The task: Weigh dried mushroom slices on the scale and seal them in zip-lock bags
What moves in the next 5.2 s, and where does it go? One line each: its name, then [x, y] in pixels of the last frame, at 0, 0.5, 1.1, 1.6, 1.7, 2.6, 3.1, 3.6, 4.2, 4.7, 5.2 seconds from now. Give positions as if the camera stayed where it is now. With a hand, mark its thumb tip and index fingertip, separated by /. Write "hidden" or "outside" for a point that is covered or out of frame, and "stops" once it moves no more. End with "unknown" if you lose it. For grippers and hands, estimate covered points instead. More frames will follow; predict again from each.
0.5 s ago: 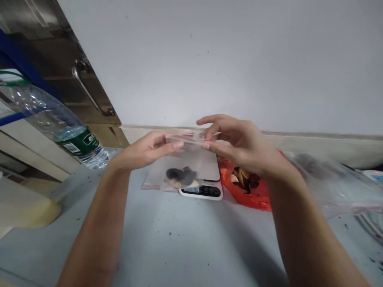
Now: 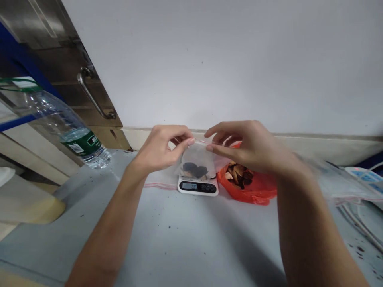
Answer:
clear zip-lock bag with mushroom slices: [196, 162] [201, 167] [204, 161] [186, 156] [206, 158] [306, 172] [314, 172] stops
handful of dried mushroom slices: hidden hidden hidden hidden hidden hidden hidden [244, 167] [205, 154] [197, 160] [197, 160]
left hand: [194, 140]/[191, 148] [200, 144]/[198, 153] [190, 140]/[190, 149] [184, 131]/[183, 138] [218, 134]/[216, 140] [247, 172]/[239, 179] [225, 169]/[223, 176] [211, 162]/[211, 166] [180, 165]/[181, 159] [163, 184]/[165, 176] [155, 178]/[166, 182]
right hand: [206, 146]/[205, 145] [205, 148]/[204, 154] [237, 146]/[232, 150] [266, 158]/[258, 154] [254, 172]/[231, 144] [316, 163]/[295, 157] [237, 176]/[233, 163] [249, 172]/[246, 174] [208, 159]/[200, 159] [200, 159]/[198, 150] [237, 175]/[234, 176]

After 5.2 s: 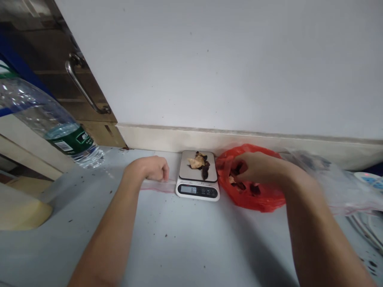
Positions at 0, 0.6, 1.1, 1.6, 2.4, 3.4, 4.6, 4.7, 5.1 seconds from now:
clear zip-lock bag: [159, 183] [159, 183] [159, 183] [159, 183] [159, 183] [186, 156] [173, 168] [175, 167] [171, 163]
dark dried mushroom slice: hidden hidden hidden [241, 172] [212, 173] [203, 173] [206, 161] [201, 157] [178, 167]
left hand: [151, 181]/[163, 184] [150, 174]/[168, 174] [151, 179]/[168, 178] [154, 178]/[168, 179] [154, 179]/[168, 179] [199, 177]/[199, 128] [182, 187]/[181, 158] [187, 185]/[183, 156] [191, 173]/[180, 144]
right hand: [241, 180]/[238, 181] [242, 180]/[245, 176] [250, 178]/[247, 177] [238, 186]/[243, 182] [203, 163]/[205, 165] [188, 155]/[194, 158] [204, 161]/[206, 157] [199, 156]/[203, 154] [196, 139]/[191, 138]

